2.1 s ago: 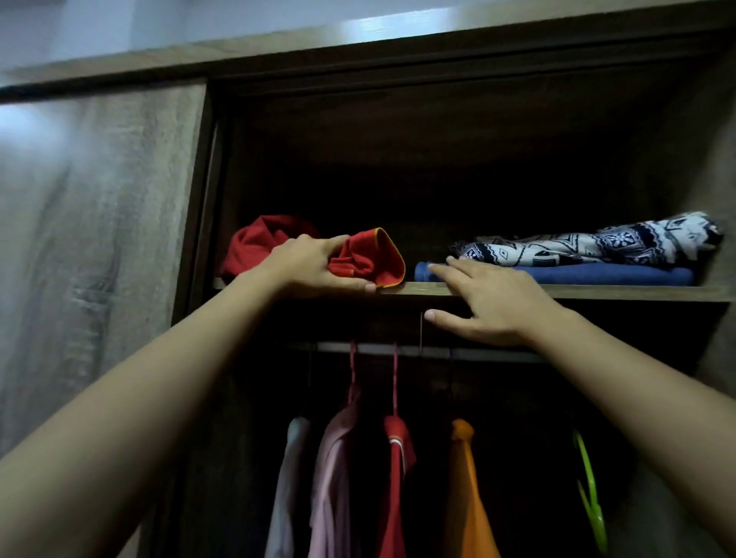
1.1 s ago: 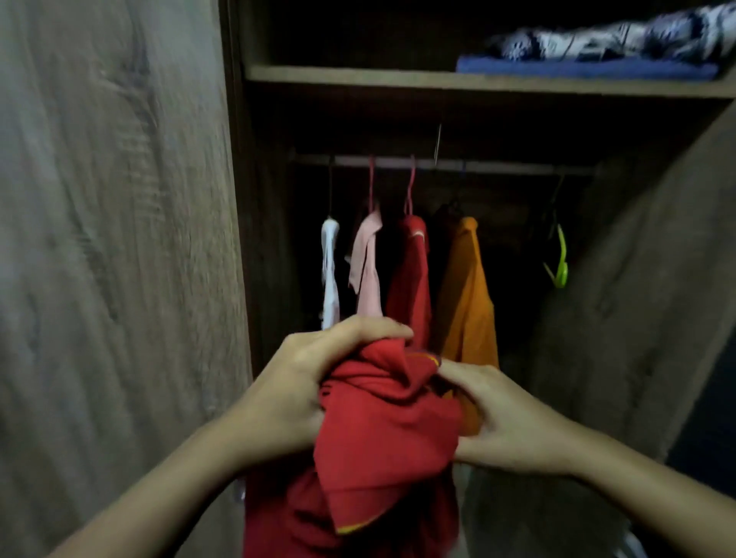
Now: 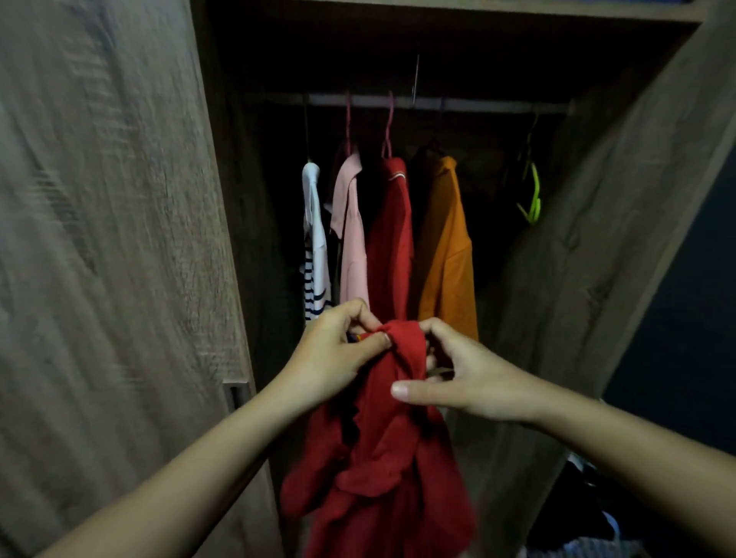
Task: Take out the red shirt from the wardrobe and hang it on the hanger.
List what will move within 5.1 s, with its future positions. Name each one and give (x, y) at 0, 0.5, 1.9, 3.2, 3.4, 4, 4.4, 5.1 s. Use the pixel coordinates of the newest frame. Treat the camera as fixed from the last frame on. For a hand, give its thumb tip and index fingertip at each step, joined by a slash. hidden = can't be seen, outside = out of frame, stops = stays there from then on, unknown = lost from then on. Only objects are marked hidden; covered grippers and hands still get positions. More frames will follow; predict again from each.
red polo shirt with yellow trim: (382, 443) (398, 430) (547, 396) (584, 392) (565, 387) (526, 436) (541, 461) (470, 488)
lime green plastic hanger: (532, 193) (532, 193) (532, 193) (488, 214) (433, 240) (474, 298) (463, 280) (458, 358)
left hand: (390, 337)/(379, 337) (398, 352)/(399, 314) (517, 279)/(513, 265) (435, 240)/(434, 238) (368, 272)/(376, 276) (382, 314)/(387, 310) (438, 441)/(439, 411) (408, 411)/(410, 374)
right hand: (393, 400)/(391, 347) (436, 288)/(407, 285) (606, 269)/(588, 248) (600, 274)/(588, 249) (590, 269)/(576, 246) (493, 253)/(496, 246) (491, 224)/(500, 241) (474, 316)/(493, 330)

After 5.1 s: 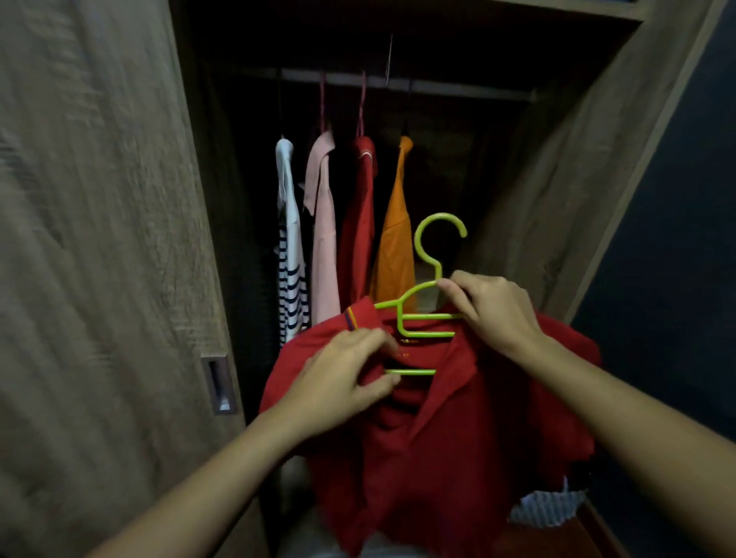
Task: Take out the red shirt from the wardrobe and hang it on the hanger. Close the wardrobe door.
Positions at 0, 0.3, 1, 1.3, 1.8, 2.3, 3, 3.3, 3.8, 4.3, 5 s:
red polo shirt with yellow trim: (437, 431) (404, 441) (367, 414) (374, 415) (410, 389) (454, 341) (474, 254) (463, 241) (462, 270) stops
lime green plastic hanger: (428, 322) (417, 321) (382, 287) (397, 284) (462, 268) (509, 198) (479, 119) (475, 116) (473, 131) (473, 131) hidden
wooden sliding wardrobe door: (103, 288) (103, 288) (103, 288) (103, 288) (103, 288) (103, 288) (103, 288) (103, 288) (103, 288) (103, 288) (27, 249)
left hand: (383, 368)/(385, 336) (351, 325)/(352, 308) (312, 285)/(310, 264) (306, 304)/(300, 272) (400, 280)/(383, 301) (470, 190)/(436, 173) (446, 173)/(439, 142) (444, 176)/(438, 139) (445, 163)/(419, 132) (316, 221)/(289, 171) (199, 272)/(188, 221)
right hand: (443, 283)/(459, 296) (438, 284)/(444, 291) (493, 279)/(486, 305) (497, 271)/(483, 300) (464, 258)/(460, 261) (476, 214)/(482, 210) (484, 148)/(488, 145) (480, 147)/(481, 141) (471, 135)/(475, 123) (324, 333)/(307, 317) (218, 409)/(198, 381)

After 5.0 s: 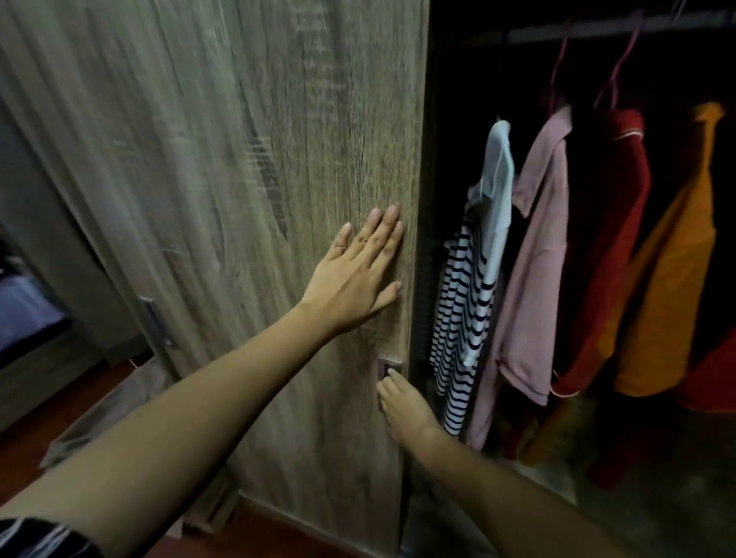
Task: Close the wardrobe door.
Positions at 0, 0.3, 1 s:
wooden sliding wardrobe door: (265, 242) (317, 240) (634, 233)
left hand: (397, 277)/(394, 221) (442, 280)/(460, 229) outside
right hand: (388, 415)/(372, 380) (425, 414)/(409, 385) (693, 514)/(667, 471)

